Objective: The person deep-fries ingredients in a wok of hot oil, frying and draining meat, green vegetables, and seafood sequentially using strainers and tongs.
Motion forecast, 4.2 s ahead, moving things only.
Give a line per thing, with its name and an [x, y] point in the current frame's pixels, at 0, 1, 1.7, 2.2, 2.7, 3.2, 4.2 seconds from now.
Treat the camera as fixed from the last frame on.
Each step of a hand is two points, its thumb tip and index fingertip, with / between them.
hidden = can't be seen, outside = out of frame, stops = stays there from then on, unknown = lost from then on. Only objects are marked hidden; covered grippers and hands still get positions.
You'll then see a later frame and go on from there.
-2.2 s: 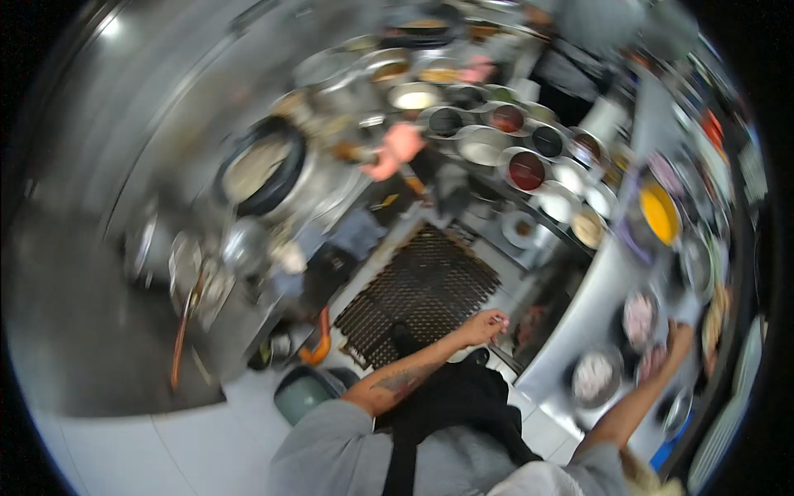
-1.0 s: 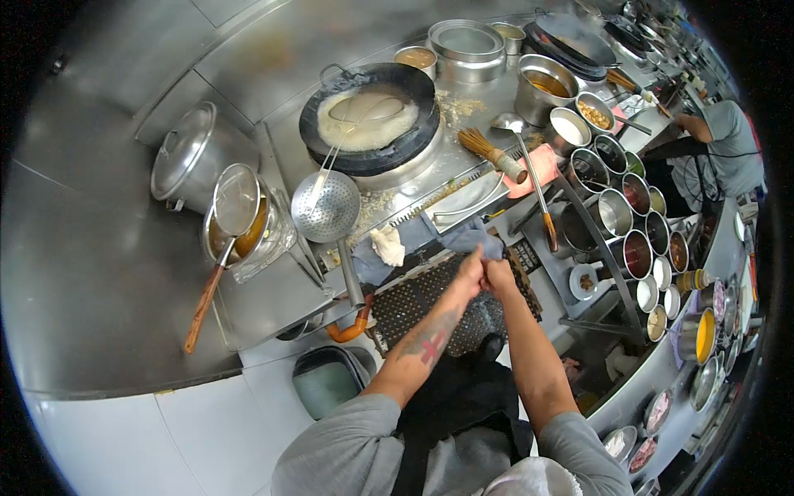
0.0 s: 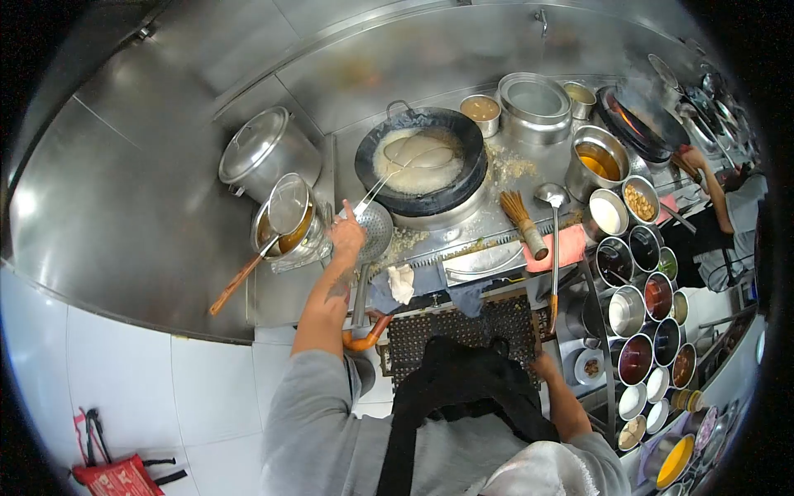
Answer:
wire mesh strainer with metal handle: [417, 153] [403, 150] [405, 128] [392, 132] [412, 149] [431, 123] [408, 154]
left hand: [362, 227]/[348, 205] [357, 197]/[363, 199] [369, 199]/[370, 197] [356, 210]/[356, 204] [373, 204]/[377, 205] [373, 213]/[375, 209] [371, 211]/[374, 211]
right hand: [527, 365]/[534, 355] [529, 390]/[528, 392] [553, 362]/[552, 364] [556, 348]/[552, 351] [547, 360]/[545, 362] [546, 360]/[544, 364] [545, 352]/[543, 354]

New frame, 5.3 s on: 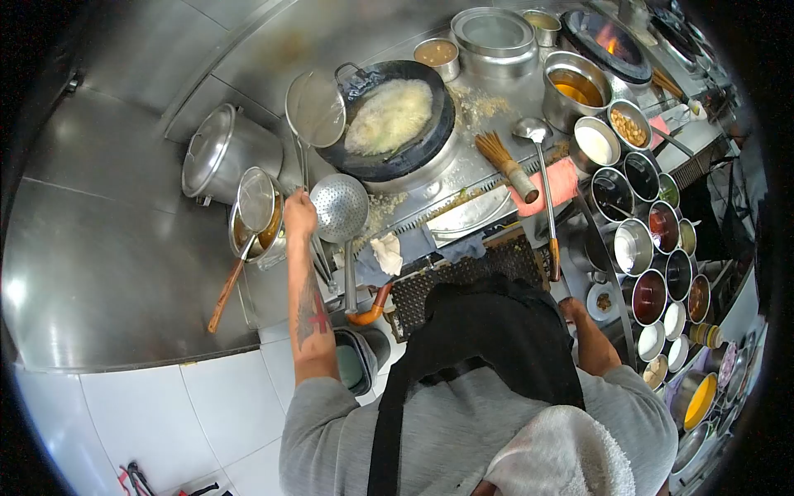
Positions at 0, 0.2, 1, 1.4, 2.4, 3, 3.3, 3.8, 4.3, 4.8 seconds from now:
wire mesh strainer with metal handle: [315, 109] [334, 118] [308, 88] [310, 106] [372, 112] [367, 117] [395, 100] [359, 103] [346, 114] [312, 102]
long steel ladle: [546, 188] [546, 188] [493, 103] [454, 83] [538, 165] [542, 173] [542, 173] [542, 173] [542, 164] [539, 151]
green beans: [388, 118] [388, 118] [388, 118] [388, 118] [384, 112] [364, 123] [398, 104] [367, 103] [352, 112] [323, 98]
left hand: [306, 194]/[304, 188] [320, 182]/[326, 176] [286, 175]/[287, 169] [281, 170]/[284, 170] [348, 172]/[359, 170] [330, 182]/[334, 184] [364, 168]/[373, 167] [340, 168]/[349, 165] [331, 186]/[340, 183] [310, 176]/[317, 172]
right hand: [557, 310]/[557, 310] [562, 304]/[561, 309] [518, 178]/[524, 180] [473, 125]/[484, 123] [554, 218]/[566, 206] [462, 267]/[471, 264] [479, 266]/[487, 266] [569, 268]/[566, 275] [551, 219]/[561, 216] [550, 211]/[558, 209]

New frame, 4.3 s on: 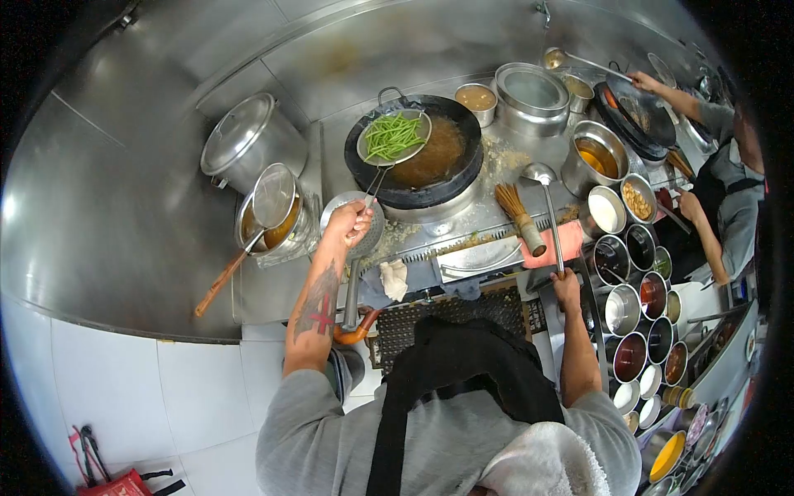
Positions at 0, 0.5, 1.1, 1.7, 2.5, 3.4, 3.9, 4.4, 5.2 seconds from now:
wire mesh strainer with metal handle: [393, 138] [374, 115] [280, 135] [253, 200] [251, 171] hidden outside [433, 144] [402, 133]
green beans: [393, 136] [366, 117] [273, 141] [231, 215] [224, 212] [673, 494] outside stops
left hand: [362, 201]/[371, 201] [346, 187]/[353, 185] [265, 234]/[274, 228] [253, 284]/[257, 282] [242, 301]/[248, 291] outside outside [349, 266]/[357, 263] [343, 192]/[348, 191]
right hand: [553, 274]/[562, 273] [556, 266]/[562, 266] [543, 273]/[550, 261] [465, 348]/[474, 339] [449, 429]/[461, 421] outside outside [473, 447]/[483, 437] [472, 384]/[480, 373]

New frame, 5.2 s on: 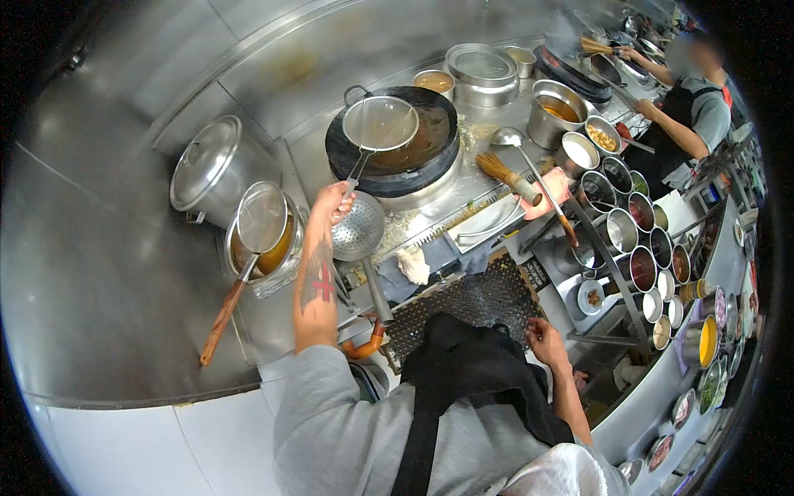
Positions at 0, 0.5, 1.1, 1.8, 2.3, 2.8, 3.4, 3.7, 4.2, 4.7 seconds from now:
wire mesh strainer with metal handle: [380, 124] [252, 154] [255, 219] stops
metal tongs with black grips: [329, 284] [329, 284] [328, 284] [643, 422] [634, 483] [631, 295] [406, 91] [363, 146] [377, 113] [413, 134]
steel bowl of white battered seafood: [629, 471] [629, 471] [629, 471] [629, 471] [622, 468] [583, 254] [362, 167] [337, 183] [343, 172] [373, 152]
left hand: [345, 186]/[349, 185] [266, 250]/[272, 249] [341, 297]/[335, 308] [589, 437]/[588, 428] [621, 460]/[616, 463] [563, 259]/[564, 266] [354, 187]/[359, 188] [330, 202]/[335, 205] [336, 194]/[341, 192] [371, 177]/[374, 175]
right hand: [530, 332]/[532, 321] [508, 316]/[511, 305] [484, 313]/[485, 300] [617, 429]/[616, 426] [614, 488]/[615, 488] [632, 323]/[637, 316] [436, 93]/[441, 84] [386, 141]/[395, 129] [404, 110]/[409, 96] [442, 127]/[438, 122]

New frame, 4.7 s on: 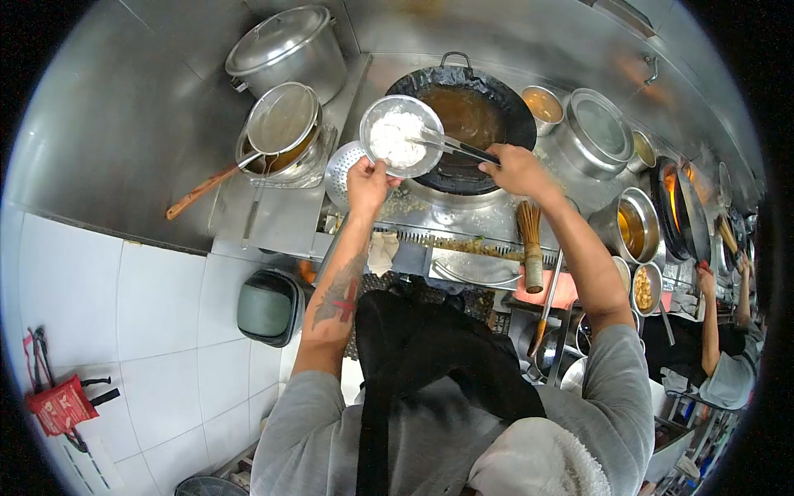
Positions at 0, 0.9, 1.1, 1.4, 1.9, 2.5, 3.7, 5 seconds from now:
metal tongs with black grips: [454, 146] [442, 138] [449, 122] [470, 124] [454, 86] [423, 145] [415, 152] [441, 143]
steel bowl of white battered seafood: [401, 136] [384, 148] [388, 155] [399, 157] [369, 163] [353, 164] [358, 159] [363, 154]
left hand: [383, 159]/[389, 158] [386, 161]/[391, 162] [388, 161]/[391, 168] [390, 168]/[393, 174] [368, 171]/[375, 174] [358, 172]/[366, 171] [364, 171]/[369, 175] [367, 163]/[373, 166]
right hand: [485, 163]/[488, 153] [476, 151]/[486, 140] [485, 137]/[495, 127] [501, 133]/[512, 124] [491, 100]/[502, 85] [456, 168]/[466, 154] [451, 162]/[466, 152] [480, 145]/[492, 134]

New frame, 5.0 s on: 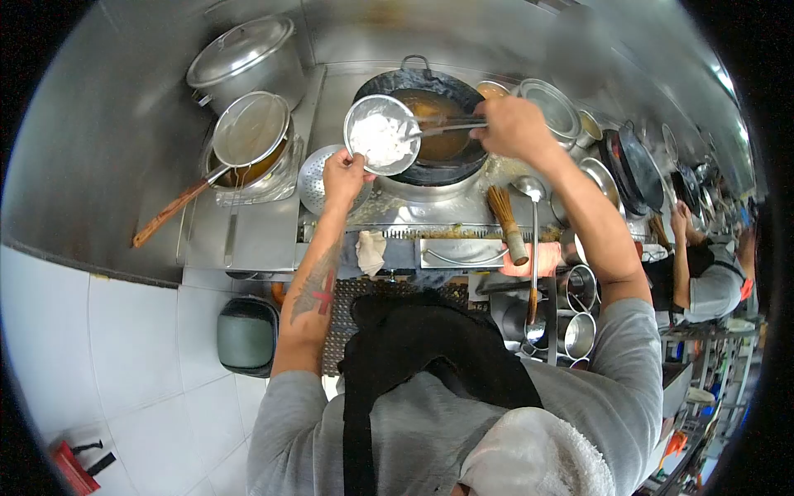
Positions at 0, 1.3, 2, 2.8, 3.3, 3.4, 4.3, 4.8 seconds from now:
metal tongs with black grips: [444, 125] [439, 122] [435, 115] [434, 130] [415, 134] [399, 135] [442, 94] [440, 127]
steel bowl of white battered seafood: [381, 135] [382, 131] [392, 129] [397, 125] [379, 128] [385, 133] [388, 134] [339, 147]
white battered seafood piece: hidden hidden hidden hidden hidden hidden [396, 88] [429, 131]
left hand: [363, 155]/[368, 158] [361, 151]/[365, 151] [369, 135]/[371, 140] [377, 138]/[379, 141] [362, 144]/[366, 147] [365, 147]/[368, 150] [368, 145]/[373, 146] [324, 164]/[328, 167]
right hand: [480, 124]/[488, 115] [473, 123]/[483, 115] [465, 119]/[470, 118] [466, 134]/[473, 129] [445, 135]/[460, 128] [432, 144]/[447, 136] [473, 111]/[480, 107] [456, 119]/[458, 119]

